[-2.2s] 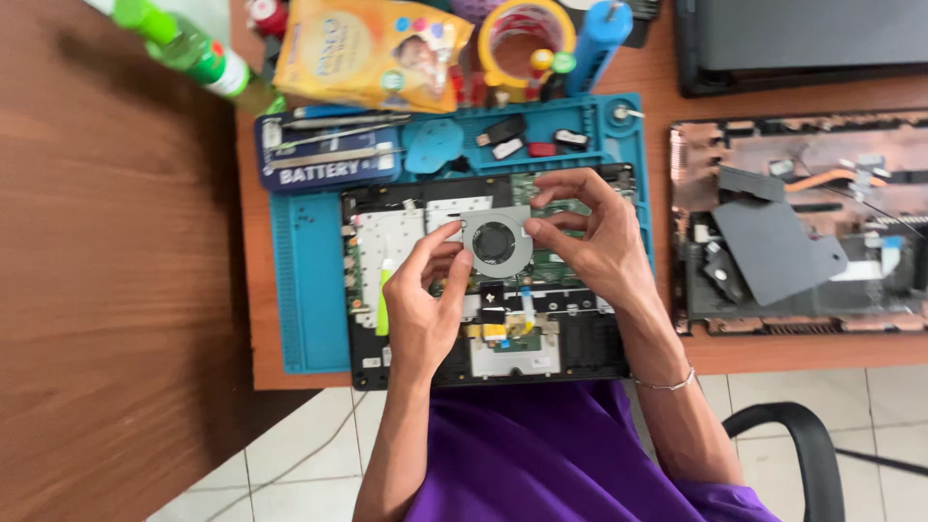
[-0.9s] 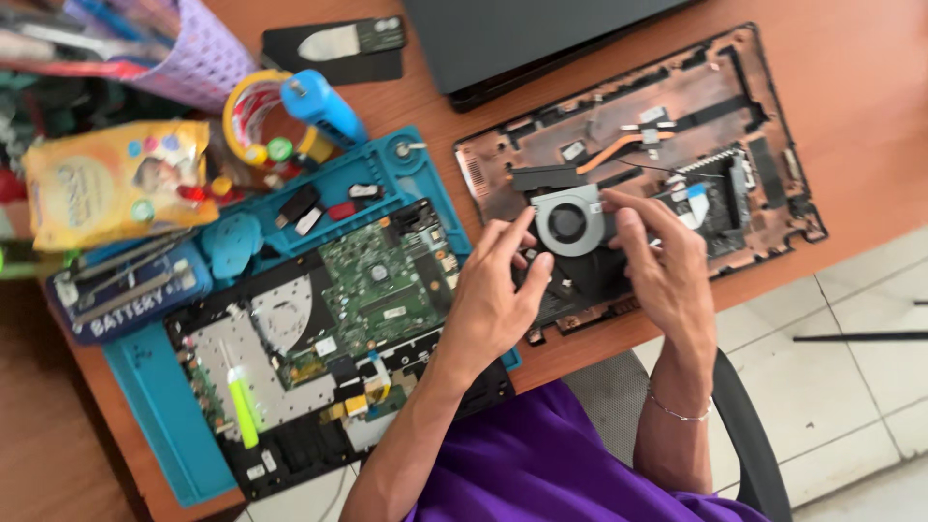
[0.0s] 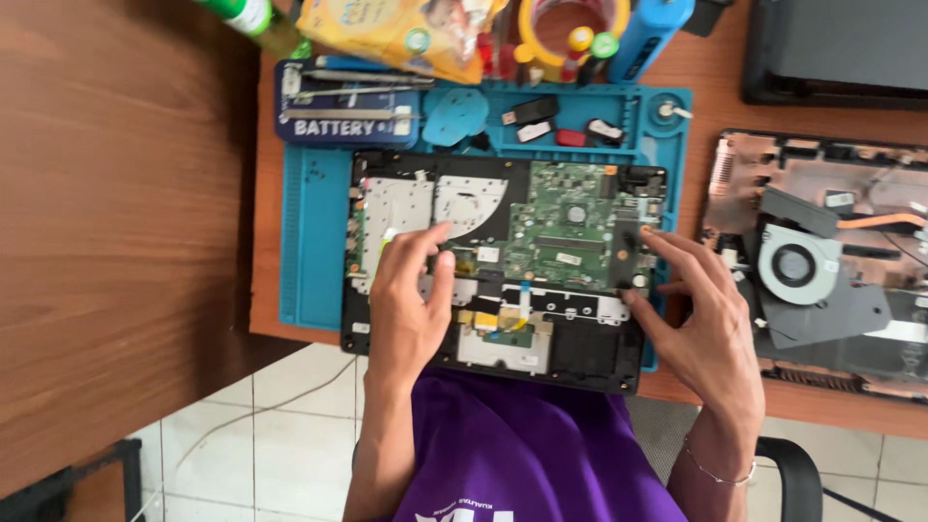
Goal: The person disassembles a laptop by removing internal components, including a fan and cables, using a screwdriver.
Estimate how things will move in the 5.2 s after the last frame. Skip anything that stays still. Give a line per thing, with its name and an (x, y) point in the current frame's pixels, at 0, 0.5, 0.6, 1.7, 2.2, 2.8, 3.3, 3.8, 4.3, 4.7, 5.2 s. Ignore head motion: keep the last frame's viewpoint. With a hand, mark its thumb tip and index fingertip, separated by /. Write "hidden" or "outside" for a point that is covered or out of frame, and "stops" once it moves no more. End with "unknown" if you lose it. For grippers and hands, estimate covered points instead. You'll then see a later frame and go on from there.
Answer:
left hand: (447, 254)/(446, 227) (431, 283)/(413, 238) (429, 280)/(414, 237) (422, 256)/(424, 243) (422, 256)/(424, 240) (420, 256)/(422, 239) (420, 259)/(421, 240) (421, 260)/(423, 239) (420, 259)/(423, 238) (420, 259)/(421, 242) (410, 250)/(416, 236)
right hand: (627, 295)/(644, 231) (600, 297)/(636, 223) (602, 295)/(636, 228) (492, 276)/(488, 237) (495, 266)/(492, 235) (496, 266)/(493, 235) (499, 267)/(494, 236) (500, 267)/(495, 236) (502, 266)/(497, 235) (503, 266)/(498, 235) (496, 269)/(491, 238)

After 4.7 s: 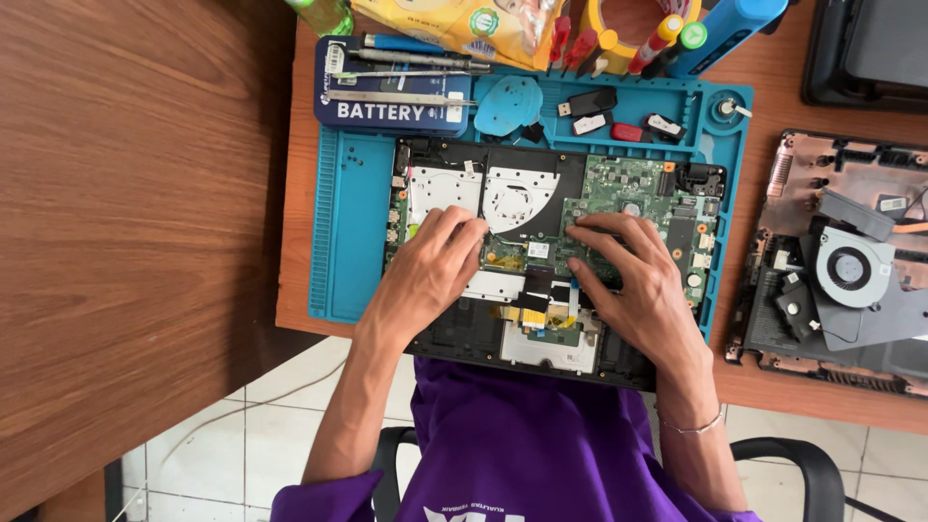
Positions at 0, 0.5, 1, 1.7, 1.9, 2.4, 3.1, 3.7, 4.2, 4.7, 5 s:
left hand: (475, 247)/(481, 230) (468, 238)/(480, 224) (459, 234)/(482, 222) (456, 237)/(481, 226) (457, 235)/(480, 228) (459, 235)/(482, 228) (456, 234)/(484, 227) stops
right hand: (573, 262)/(572, 229) (566, 265)/(565, 232) (435, 326)/(445, 325) (424, 325)/(432, 321) (425, 330)/(429, 320) (430, 337)/(430, 315) (429, 339)/(431, 311) (429, 343)/(431, 307) (428, 344)/(430, 307) (425, 340)/(429, 307) (426, 339)/(424, 312)

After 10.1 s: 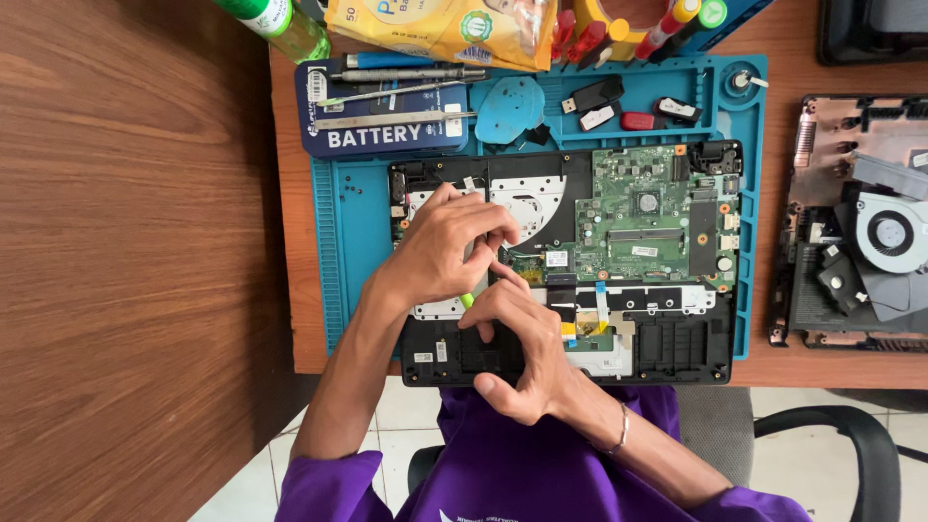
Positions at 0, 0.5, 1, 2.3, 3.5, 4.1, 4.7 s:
right hand: (478, 379)/(470, 323) (483, 380)/(468, 324) (471, 383)/(461, 332) (461, 378)/(453, 339) (457, 375)/(452, 334) (460, 370)/(458, 327) (463, 379)/(460, 326)

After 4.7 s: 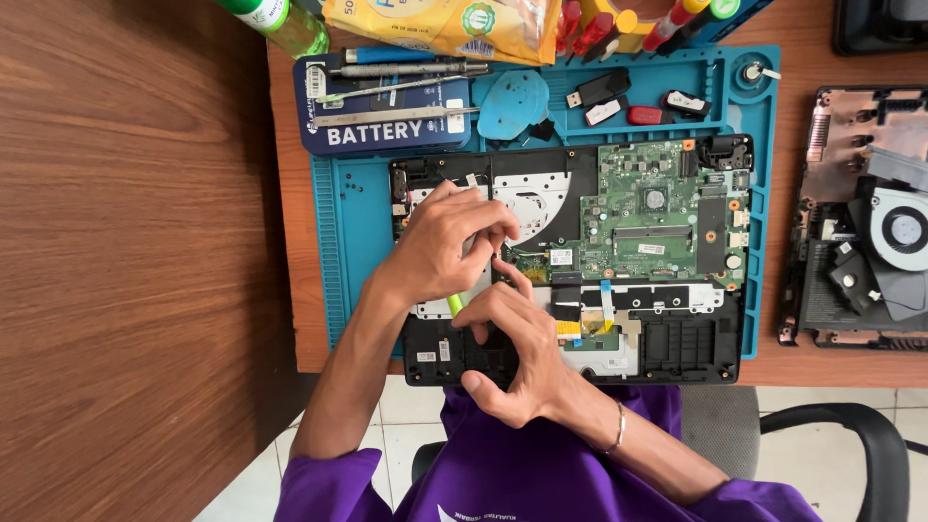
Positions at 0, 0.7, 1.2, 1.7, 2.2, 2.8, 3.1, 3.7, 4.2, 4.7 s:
left hand: (486, 237)/(506, 238) (488, 239)/(504, 243) (481, 238)/(504, 233) (481, 239)/(504, 232) (496, 259)/(508, 235) stops
right hand: (465, 379)/(463, 326) (463, 374)/(464, 322) (465, 380)/(463, 321) (472, 376)/(467, 323) (540, 274)/(541, 260) (541, 274)/(547, 236) (539, 275)/(546, 237) (541, 274)/(549, 235) (542, 273)/(550, 234) (552, 271)/(552, 238)

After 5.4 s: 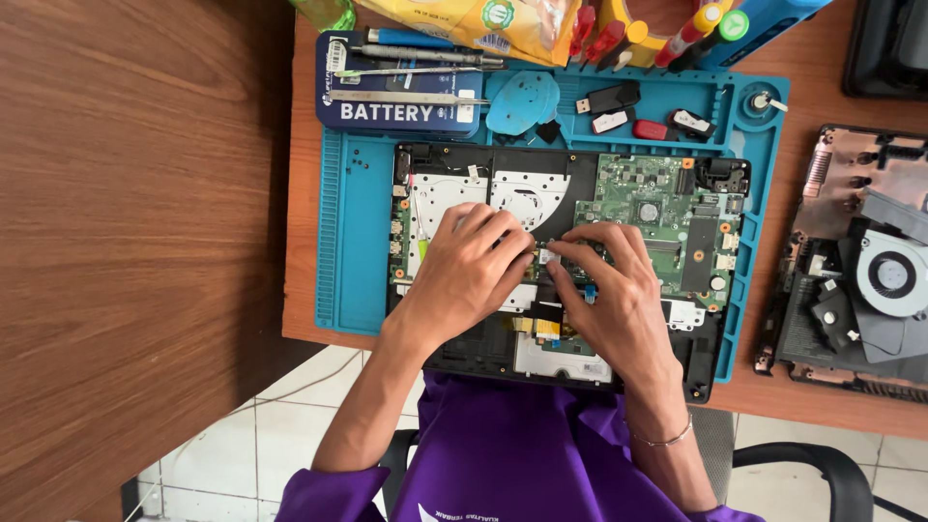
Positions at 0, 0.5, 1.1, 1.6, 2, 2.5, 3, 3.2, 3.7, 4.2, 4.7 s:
lime green screwdriver: (433, 261) (433, 261) (433, 261) (433, 261) (433, 261) (433, 261) (433, 261) (433, 261) (438, 289) (506, 312) (517, 302)
left hand: (529, 259)/(526, 244) (529, 252)/(521, 245) (528, 261)/(523, 242) (523, 255)/(520, 244) (519, 247)/(520, 239) (536, 272)/(536, 249) (430, 259)/(395, 226) (426, 269)/(392, 239) (436, 281)/(418, 285) (477, 304)/(467, 290) (485, 292)/(476, 280)
right hand: (553, 267)/(553, 248) (552, 268)/(552, 246) (553, 268)/(551, 246) (556, 271)/(553, 245) (562, 283)/(569, 239) (585, 285)/(597, 240) (571, 285)/(577, 251) (563, 284)/(566, 249) (560, 270)/(566, 251) stops

